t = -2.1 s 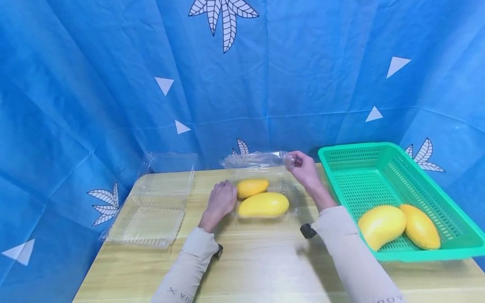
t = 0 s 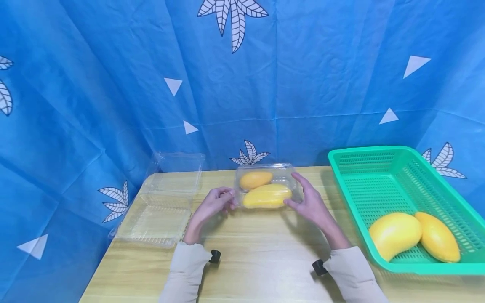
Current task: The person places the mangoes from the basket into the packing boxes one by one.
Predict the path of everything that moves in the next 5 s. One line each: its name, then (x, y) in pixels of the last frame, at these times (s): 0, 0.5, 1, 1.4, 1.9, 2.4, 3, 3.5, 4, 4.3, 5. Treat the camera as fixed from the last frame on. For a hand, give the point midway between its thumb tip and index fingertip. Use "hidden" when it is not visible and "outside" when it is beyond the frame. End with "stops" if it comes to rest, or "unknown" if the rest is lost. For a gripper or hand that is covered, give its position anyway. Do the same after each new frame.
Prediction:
right hand: (286, 187) (287, 190) (283, 188) (261, 205) (247, 216) (241, 209) (237, 207) (236, 208) (235, 207) (235, 207) (240, 219)

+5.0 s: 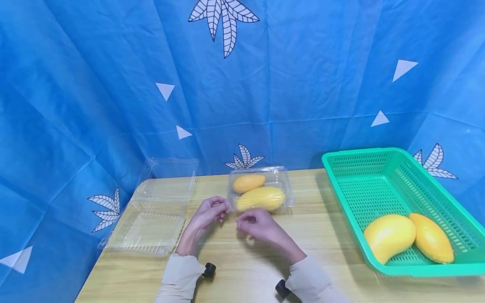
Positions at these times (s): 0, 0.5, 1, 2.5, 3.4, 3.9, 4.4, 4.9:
left hand: (226, 206) (226, 207) (226, 207) (226, 202) (257, 217) (276, 208) (286, 201) (285, 202)
right hand: (234, 224) (256, 200) (284, 184) (289, 189) (288, 189) (289, 190) (289, 192) (288, 194)

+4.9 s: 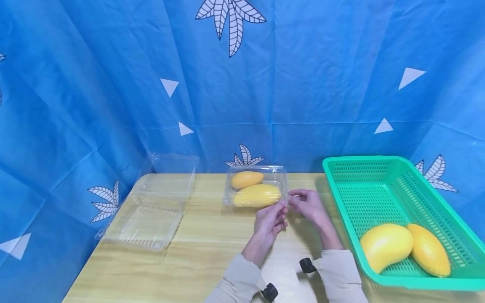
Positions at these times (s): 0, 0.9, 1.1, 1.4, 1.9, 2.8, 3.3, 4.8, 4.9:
clear plastic box with two mangoes: (255, 188) (254, 187) (254, 187) (254, 187) (252, 186) (245, 183) (245, 182) (240, 181) (240, 181)
left hand: (284, 204) (282, 205) (283, 204) (282, 204) (276, 219) (172, 189) (133, 188) (117, 212) (116, 214)
right hand: (287, 197) (284, 198) (284, 196) (286, 190) (283, 186) (273, 185) (273, 184) (268, 183) (268, 183)

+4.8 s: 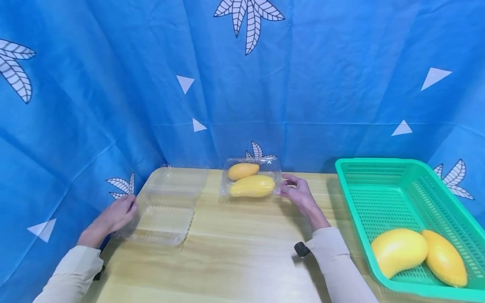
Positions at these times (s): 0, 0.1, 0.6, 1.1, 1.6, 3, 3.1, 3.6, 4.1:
clear plastic box with two mangoes: (251, 179) (250, 179) (248, 178) (246, 176) (235, 175) (192, 173) (189, 173) (181, 173) (180, 173)
empty clear plastic clamshell box: (164, 202) (163, 203) (163, 219) (159, 232) (157, 236) (154, 241) (154, 243) (154, 242) (159, 243)
left hand: (132, 205) (131, 206) (129, 217) (120, 233) (117, 240) (113, 247) (111, 249) (111, 250) (115, 253)
right hand: (279, 182) (278, 182) (275, 182) (272, 181) (259, 180) (215, 177) (212, 177) (204, 177) (213, 175)

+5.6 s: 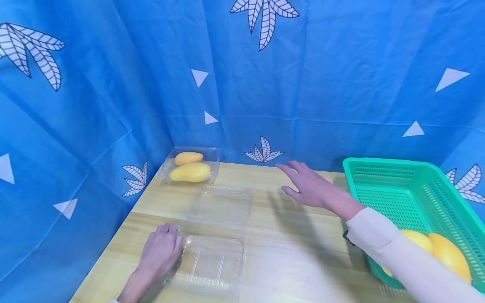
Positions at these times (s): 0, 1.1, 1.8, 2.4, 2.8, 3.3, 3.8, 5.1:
empty clear plastic clamshell box: (214, 234) (256, 217) (265, 207) (265, 206) (267, 205) (268, 208) (267, 204) (267, 204)
large yellow mango: (410, 245) (410, 245) (410, 245) (399, 249) (398, 249) (398, 248) (398, 241) (419, 216)
left hand: (174, 238) (220, 216) (231, 205) stops
right hand: (277, 177) (344, 184) (379, 227) (386, 250) (388, 249) (387, 249) (389, 246) (414, 203)

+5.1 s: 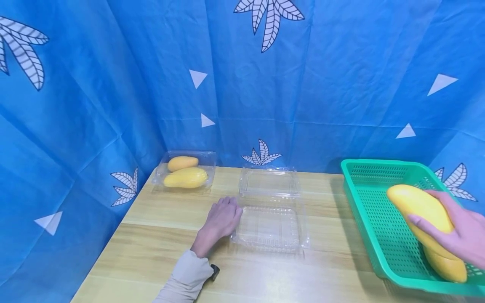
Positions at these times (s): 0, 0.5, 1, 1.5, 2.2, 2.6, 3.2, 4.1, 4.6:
large yellow mango: (421, 215) (414, 215) (398, 204) (378, 189) (360, 179) (356, 182) (334, 188) (304, 194) (291, 202)
right hand: (416, 202) (417, 196) (392, 188) (373, 181) (360, 173) (356, 174) (331, 180) (299, 192) (286, 201)

